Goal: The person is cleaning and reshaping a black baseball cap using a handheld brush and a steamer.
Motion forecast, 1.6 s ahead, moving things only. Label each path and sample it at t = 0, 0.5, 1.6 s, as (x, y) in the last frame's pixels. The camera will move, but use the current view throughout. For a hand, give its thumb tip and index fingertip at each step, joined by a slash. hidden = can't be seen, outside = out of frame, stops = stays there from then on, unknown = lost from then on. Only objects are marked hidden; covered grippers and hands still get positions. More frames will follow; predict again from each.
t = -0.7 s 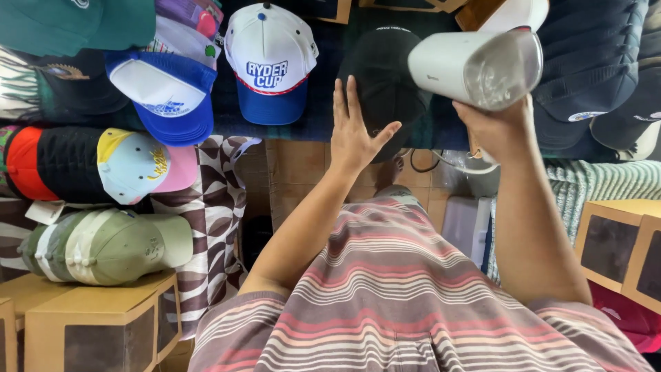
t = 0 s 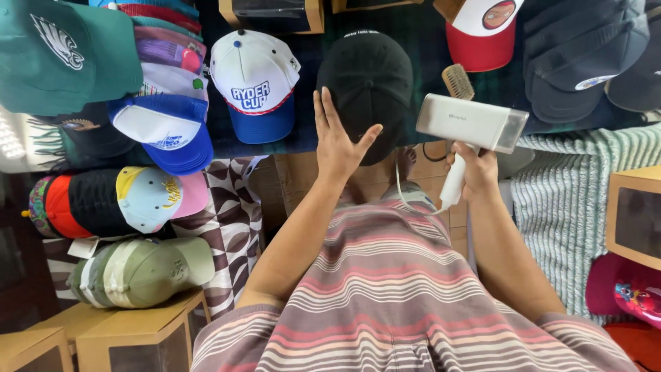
white handheld steamer: (468, 129) (461, 107) (414, 41)
left hand: (383, 128)/(321, 89) (381, 128)/(321, 90) (364, 98)/(328, 69)
right hand: (454, 139)/(462, 142) (454, 117)/(457, 121) (451, 49)/(444, 47)

